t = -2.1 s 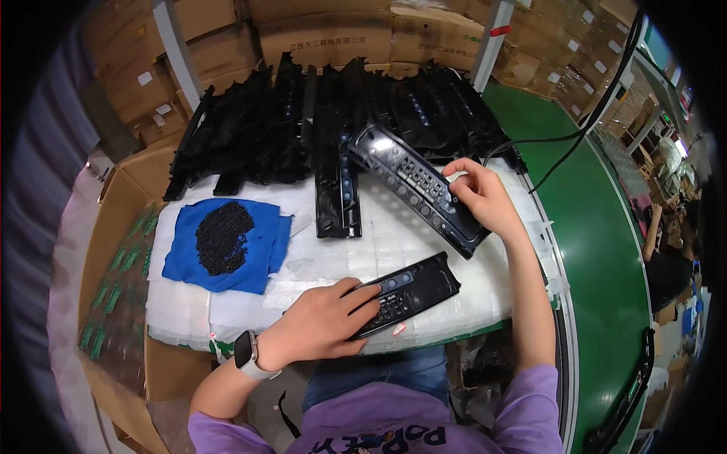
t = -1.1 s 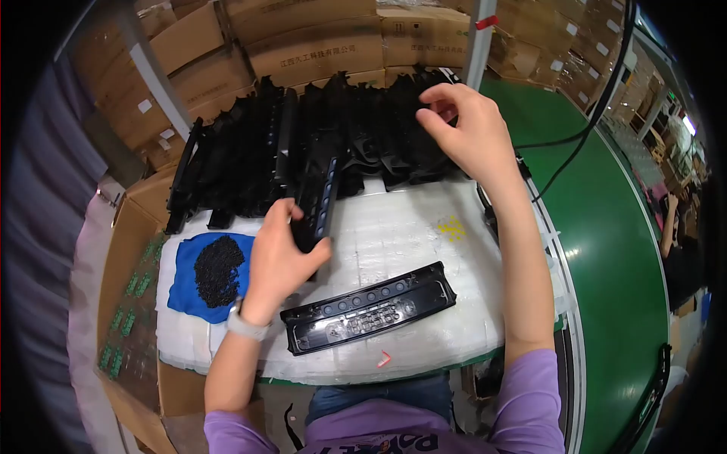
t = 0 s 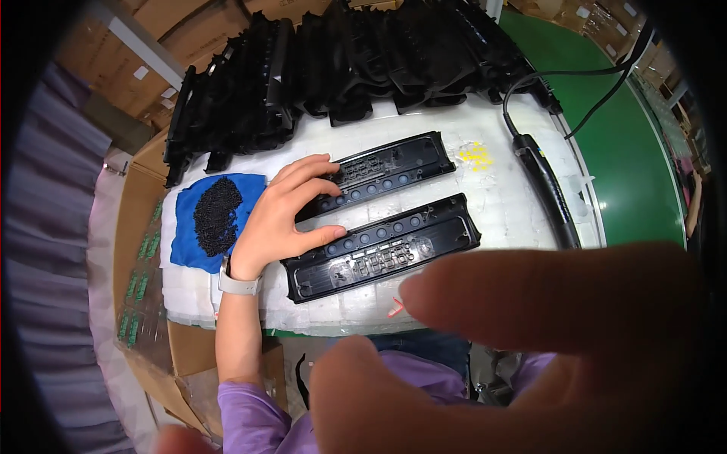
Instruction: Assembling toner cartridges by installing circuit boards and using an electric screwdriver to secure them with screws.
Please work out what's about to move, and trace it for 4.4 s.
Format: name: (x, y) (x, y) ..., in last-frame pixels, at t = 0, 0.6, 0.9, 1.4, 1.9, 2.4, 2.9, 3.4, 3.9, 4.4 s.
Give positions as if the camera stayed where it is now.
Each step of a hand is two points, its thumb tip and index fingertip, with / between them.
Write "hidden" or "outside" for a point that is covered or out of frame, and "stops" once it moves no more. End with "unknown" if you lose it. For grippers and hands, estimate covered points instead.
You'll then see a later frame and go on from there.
black plastic panel: (382, 250) (386, 248) (383, 231) (382, 252) (374, 255) stops
black plastic panel: (369, 174) (369, 177) (370, 168) (358, 176) (346, 183) (346, 204) stops
black plastic panel: (281, 68) (281, 68) (281, 68) (281, 68) (281, 68) (281, 68) (278, 39) (349, 144) (360, 161) (369, 145)
left hand: (339, 230)/(333, 198) (346, 244)/(347, 214) (349, 238)/(350, 211) (350, 235)/(353, 213) (355, 213)/(350, 202) (296, 110)/(269, 101) (287, 70)/(272, 68) (289, 189)/(285, 188) (319, 191)/(318, 172) (277, 99)/(266, 91)
right hand: (352, 287)/(302, 264) (390, 290)/(336, 262) (413, 273)/(356, 239) (446, 281)/(381, 239) (397, 170)/(378, 140) (381, 237)/(360, 207) (373, 263)/(351, 234) (395, 298)/(377, 273) (420, 188)/(407, 140) (411, 167)/(402, 156)

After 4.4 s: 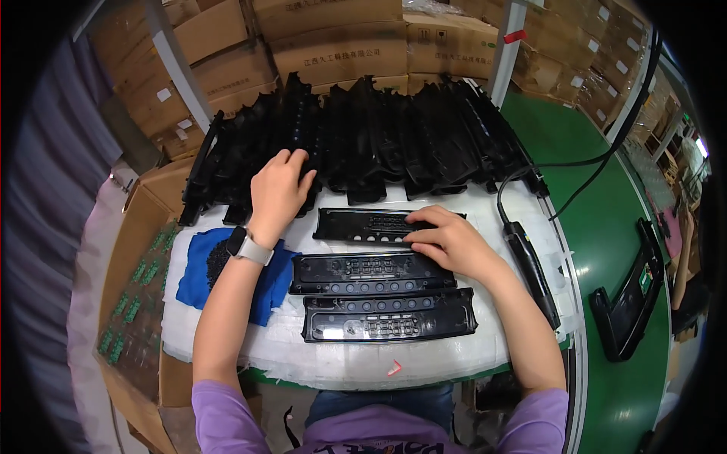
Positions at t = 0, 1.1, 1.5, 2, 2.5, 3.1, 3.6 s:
blue-gray rubber button strip: hidden (344, 219) (374, 256) (383, 242) (385, 245) (373, 241) (373, 241)
left hand: (310, 170)/(301, 160) (320, 228)/(329, 216) (362, 271)/(367, 258) (366, 239)/(360, 237) (352, 245)/(361, 238) (321, 199)/(318, 185) (307, 172)/(286, 168)
right hand: (420, 248)/(413, 238) (400, 252)/(399, 211) (397, 262)/(384, 241) (410, 236)/(409, 228) (413, 243)/(414, 237) (410, 258)/(410, 242) (409, 253)/(411, 240)

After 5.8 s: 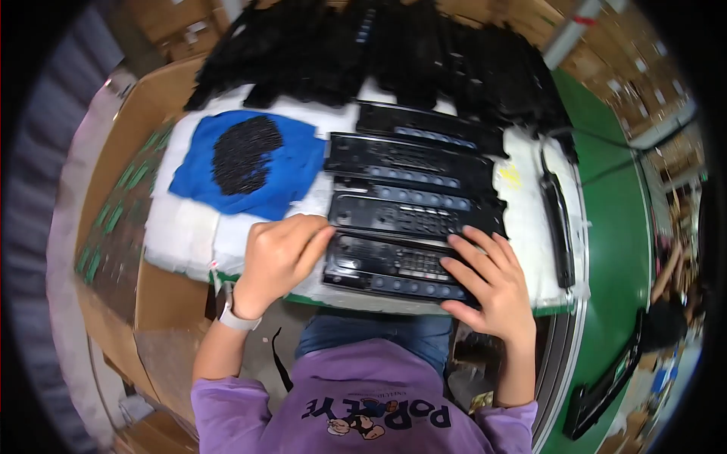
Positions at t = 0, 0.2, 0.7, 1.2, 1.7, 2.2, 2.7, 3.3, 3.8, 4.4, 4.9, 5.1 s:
green circuit board: hidden hidden (91, 269) (102, 253) (125, 274) (210, 290) (202, 306) (195, 328) (191, 325) (187, 321) (180, 340) (185, 331)
clear plastic tray: (119, 221) (119, 221) (119, 221) (119, 221) (119, 221) (119, 221) (115, 248) (103, 340) (121, 356) (128, 369) (122, 364) (126, 347)
left hand: (327, 231)/(318, 228) (210, 227)/(207, 224) (119, 281)/(106, 288) (106, 264)/(97, 258) (134, 287)/(120, 270) (146, 304)/(120, 295) (135, 317)/(125, 323) (119, 415)/(114, 419) (168, 449)/(166, 452) (186, 441)/(185, 446) (185, 434)/(182, 441) (184, 409)/(181, 417)
right hand: (446, 307)/(450, 265) (442, 304)/(452, 262) (296, 312)/(277, 296) (246, 289)/(227, 279) (170, 305)/(167, 257) (213, 271)/(213, 244) (207, 285)/(199, 258) (188, 302)/(181, 288) (175, 298)/(171, 292) (173, 297)/(170, 295) (165, 311)/(163, 310) (169, 305)/(167, 302)

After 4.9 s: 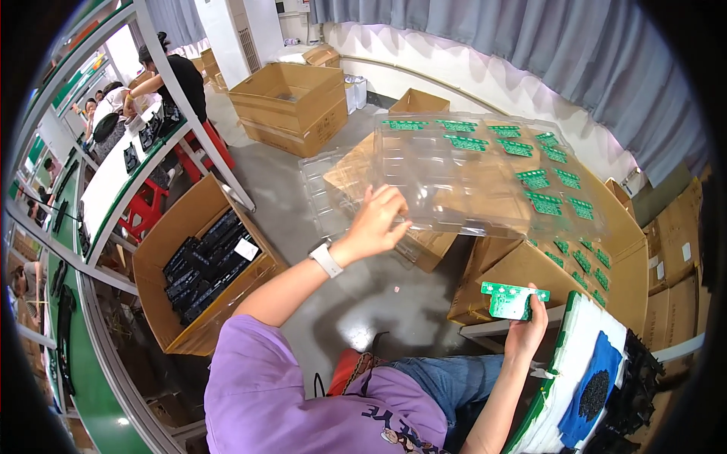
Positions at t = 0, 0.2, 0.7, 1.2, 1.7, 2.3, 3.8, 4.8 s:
green circuit board: (512, 300) (515, 306) (532, 328) (516, 345) (502, 356) (512, 358) (495, 388) (503, 380)
clear plastic tray: (483, 176) (493, 189) (507, 197) (502, 201) (519, 210) (540, 210) stops
green circuit board: hidden hidden hidden hidden (490, 164) (472, 158) (508, 141) (525, 167)
left hand: (408, 224)/(400, 215) (443, 253)/(436, 242) (522, 296)/(520, 281) (539, 314)/(536, 294) (545, 283)/(542, 264) (464, 178)/(456, 156) (500, 132)/(493, 131) (521, 160)/(515, 153)
right hand: (538, 297)/(533, 285) (539, 302)/(535, 289) (550, 326)/(546, 313) (534, 340)/(533, 330) (518, 353)/(517, 345) (536, 352)/(532, 341) (511, 385)/(507, 377) (514, 376)/(510, 371)

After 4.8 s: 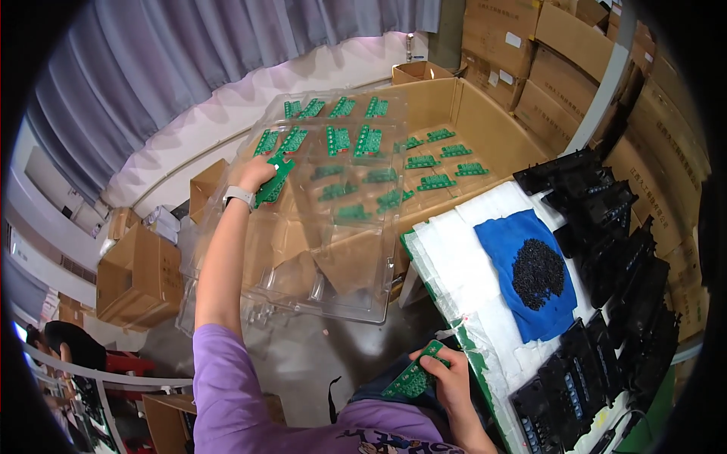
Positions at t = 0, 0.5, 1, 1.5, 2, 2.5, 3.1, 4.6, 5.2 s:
green circuit board: (413, 373) (415, 374) (420, 381) (480, 417) outside (603, 402) (611, 351) (601, 357) (603, 359)
green circuit board: (275, 177) (285, 176) (281, 175) (542, 275) (544, 447) (607, 394) (629, 323) stops
green circuit board: hidden hidden hidden (507, 275) (531, 429) (581, 403) (601, 326) stops
left hand: (273, 171)/(266, 170) (281, 168)/(271, 166) (281, 167)/(279, 163) (513, 251)/(518, 226) (534, 420)/(544, 414) (589, 385)/(599, 370) (604, 305)/(607, 306) stops
right hand: (421, 361)/(413, 359) (422, 362)/(412, 359) (423, 370)/(414, 366) (486, 406)/(502, 386) outside (607, 417)/(611, 402) (618, 365)/(622, 351) (602, 378)/(614, 366) (602, 373)/(602, 371)

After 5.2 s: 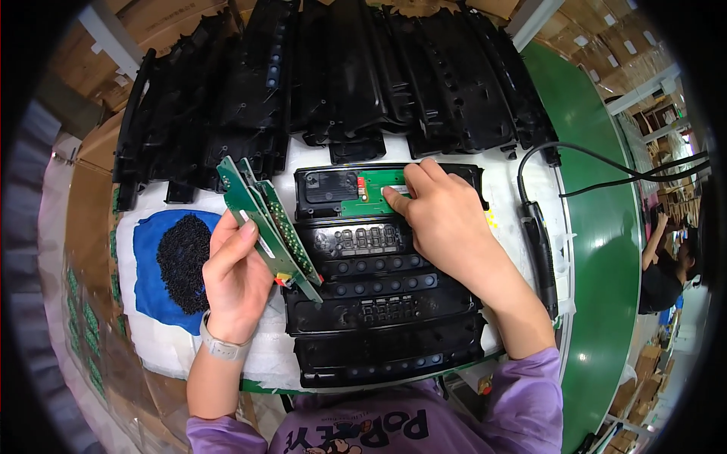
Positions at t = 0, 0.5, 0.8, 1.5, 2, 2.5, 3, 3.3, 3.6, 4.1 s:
green circuit board: (261, 230) (278, 243) (283, 251) (243, 225) (252, 224) (278, 233) (326, 222) (342, 219) (405, 183) (436, 196)
green circuit board: (290, 230) (311, 249) (347, 199) (367, 242) (361, 251) (393, 268) stops
green circuit board: (274, 224) hidden hidden hidden hidden hidden (278, 194) (292, 214) (309, 236) (393, 328)
left hand: (241, 222)/(261, 202) (264, 232)/(284, 202) (269, 241)/(295, 202) (212, 217)/(236, 195) (223, 214)/(246, 198) (250, 225)/(273, 207) (287, 240)/(313, 202) (303, 260)/(317, 215) (294, 256)/(296, 224) (348, 328)/(373, 317)
right hand: (403, 204)/(402, 199) (386, 222)/(371, 206) (388, 197)/(380, 199) (398, 221)/(371, 204) (380, 254)/(363, 228) (368, 260)/(358, 231) (366, 223)/(362, 220) (382, 223)/(374, 218) (453, 200)/(428, 193) (477, 199)/(451, 191)

